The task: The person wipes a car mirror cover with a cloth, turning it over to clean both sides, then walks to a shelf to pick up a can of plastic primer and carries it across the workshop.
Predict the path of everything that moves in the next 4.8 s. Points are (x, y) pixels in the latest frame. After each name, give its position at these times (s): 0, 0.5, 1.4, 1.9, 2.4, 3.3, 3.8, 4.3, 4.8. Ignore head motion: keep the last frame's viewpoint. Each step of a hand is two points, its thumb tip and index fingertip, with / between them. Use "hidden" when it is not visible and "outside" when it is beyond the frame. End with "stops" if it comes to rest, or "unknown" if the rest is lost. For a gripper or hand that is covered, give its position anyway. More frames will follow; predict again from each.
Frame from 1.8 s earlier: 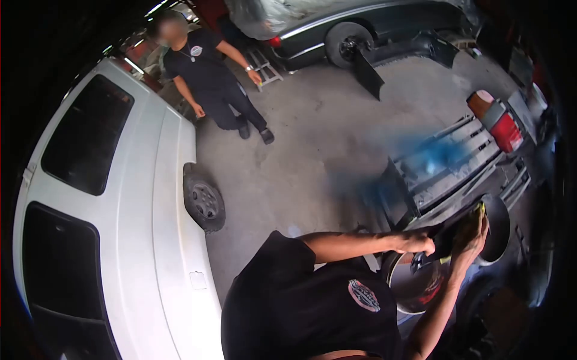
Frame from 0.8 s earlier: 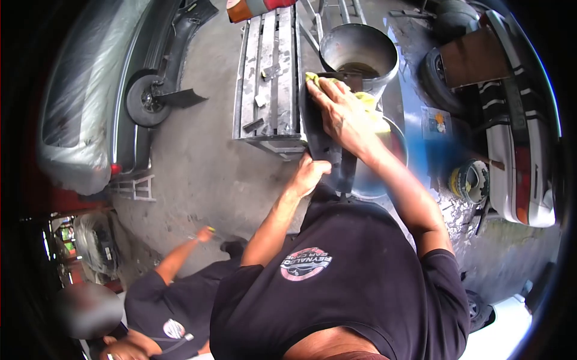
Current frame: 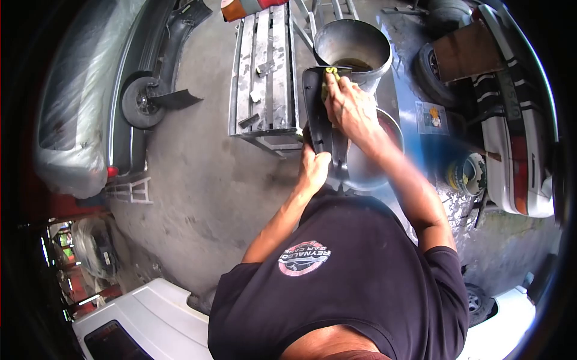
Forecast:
black car mirror cover: (323, 121) (316, 118) (320, 132) (325, 127) (324, 110) (307, 102) (311, 106) (304, 100) (297, 91)
yellow cloth: (332, 81) (360, 88) (359, 107) (333, 106) (337, 100) (364, 115) (376, 109) (349, 124) (356, 141)
left hand: (325, 155)/(317, 126) (314, 159)/(315, 144) (309, 168)/(313, 150) (321, 155)/(306, 125) (320, 145)/(306, 114) (313, 143)/(315, 126) (318, 146)/(321, 126) (311, 134)/(315, 126) (309, 132)/(314, 123)
right hand: (332, 97)/(329, 74) (372, 95)/(361, 74) (370, 105)/(358, 94) (345, 118)/(332, 96) (355, 112)/(336, 96) (375, 113)/(364, 92) (376, 103)/(367, 85) (354, 129)/(347, 113) (361, 133)/(357, 123)

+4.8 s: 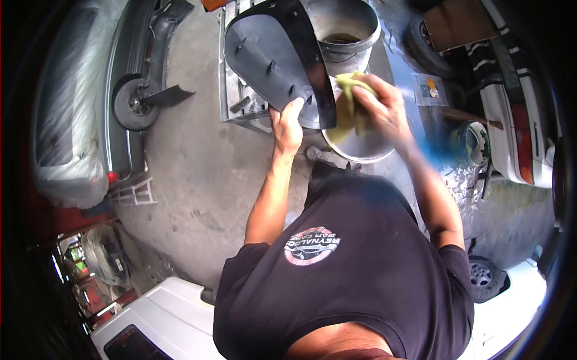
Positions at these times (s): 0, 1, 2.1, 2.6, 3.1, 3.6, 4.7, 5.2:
black car mirror cover: (281, 63) (303, 58) (260, 100) (266, 119) (288, 93) (307, 79) (300, 91) (321, 116)
yellow cloth: (350, 106) (340, 97) (348, 77) (326, 70) (335, 52) (333, 98) (357, 65) (363, 102)
left hand: (299, 103)/(303, 93) (314, 105)/(310, 80) (246, 138)/(264, 99) (252, 142)/(263, 127) (280, 130)/(272, 104) (299, 120)/(283, 92) (280, 109)/(295, 94) (321, 144)/(308, 114)
right hand: (353, 97)/(348, 87) (341, 102)/(341, 94) (354, 102)/(339, 91) (344, 95)/(328, 83) (357, 78)/(342, 66) (342, 116)/(328, 97) (353, 97)/(342, 83) (349, 91)/(342, 83)

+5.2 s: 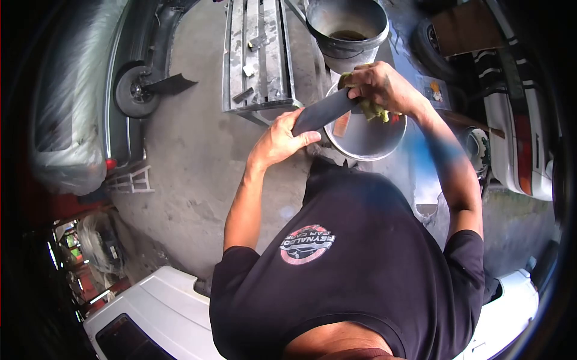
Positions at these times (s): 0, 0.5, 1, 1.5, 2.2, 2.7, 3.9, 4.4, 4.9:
black car mirror cover: (325, 110) (316, 89) (317, 82) (315, 99) (308, 93) (308, 106) (298, 105) (280, 63) (273, 61)
yellow cloth: (368, 99) (326, 73) (321, 83) (348, 71) (339, 77) (331, 90) (316, 85) (307, 92) (315, 74)
left hand: (323, 138)/(312, 107) (315, 107)/(315, 87) (314, 117)/(312, 99) (303, 126)/(300, 103) (279, 110)/(286, 97) (290, 103)/(304, 89) (278, 114)/(288, 99) (268, 96)/(276, 84) (245, 82)/(260, 67)
right hand: (355, 87)/(347, 78) (331, 87)/(325, 73) (307, 103)/(298, 83) (351, 50)/(343, 49) (342, 61)/(340, 46) (323, 76)/(313, 62) (305, 85)/(287, 66) (309, 87)/(320, 60) (321, 104)/(316, 80)

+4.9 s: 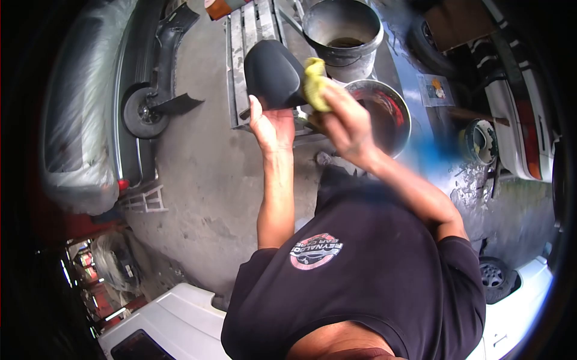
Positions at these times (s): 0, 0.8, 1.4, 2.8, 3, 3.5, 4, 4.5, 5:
black car mirror cover: (275, 76) (281, 77) (290, 79) (298, 118) (295, 104) (298, 96) (269, 93) (255, 85) (265, 82)
yellow cloth: (316, 85) (300, 99) (319, 88) (328, 81) (335, 87) (323, 82) (292, 78) (307, 91) (307, 147)
left hand: (250, 98)/(263, 82) (266, 97)/(279, 83) (325, 111)/(306, 82) (296, 147)/(297, 130) (296, 139)/(296, 125) (270, 114)/(296, 96) (260, 108)/(273, 92) (253, 102)/(274, 83) (252, 96)/(268, 82)
right hand: (324, 113)/(316, 90) (310, 114)/(289, 97) (316, 74)/(307, 64) (307, 88)/(296, 78) (328, 64)/(321, 59) (314, 82)/(311, 70) (293, 92)/(287, 77) (309, 84)/(309, 68) (310, 145)/(305, 139)

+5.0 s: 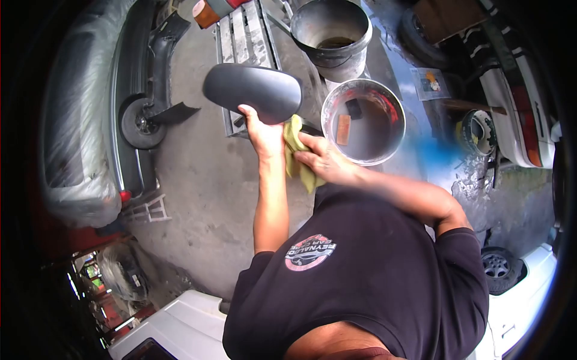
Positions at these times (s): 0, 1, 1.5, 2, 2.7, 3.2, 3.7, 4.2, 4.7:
black car mirror cover: (252, 92) (229, 135) (194, 132) (191, 142) (197, 142) (202, 215) (178, 247) (162, 276) (152, 283)
yellow cloth: (298, 153) (295, 121) (271, 78) (208, 31) (239, 52) (239, 52) (239, 52) (239, 52) hidden
left hand: (240, 107)/(256, 91) (202, 157)/(217, 137) (178, 153)/(186, 136) (175, 161)/(186, 145) (182, 162)/(201, 144) (200, 239)/(204, 216) (185, 275)/(184, 250) (162, 287)/(164, 280) (153, 287)/(155, 285)
right hand: (300, 152)/(296, 145) (274, 101)/(270, 89) (247, 73)/(245, 64) (186, 38)/(178, 35) (197, 120)/(203, 122) (191, 199)/(191, 200) (172, 232)/(173, 231) (157, 262)/(160, 265) (149, 253)/(152, 252)

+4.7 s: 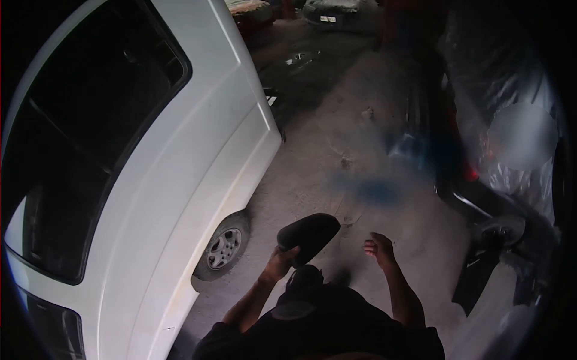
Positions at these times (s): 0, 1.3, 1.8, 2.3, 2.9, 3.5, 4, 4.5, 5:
black car mirror cover: (308, 237) (295, 55) (272, 42) (262, 45) (256, 40) (262, 17) (264, 11) (273, 6) (277, 3)
left hand: (297, 247)/(301, 238) (293, 50)/(293, 53) (271, 41)/(271, 44) (260, 43)/(261, 45) (254, 39)/(256, 40) (260, 17)/(261, 18) (263, 11)/(263, 12) (272, 5)/(272, 7) (276, 2)/(277, 3)
right hand: (373, 237)/(370, 236) (303, 53)/(301, 56) (307, 59)/(308, 62) (296, 46)/(297, 48) (283, 35)/(284, 36) (284, 28)/(285, 28) (280, 18)/(281, 19) (286, 19)/(286, 20) (289, 7)/(290, 7)

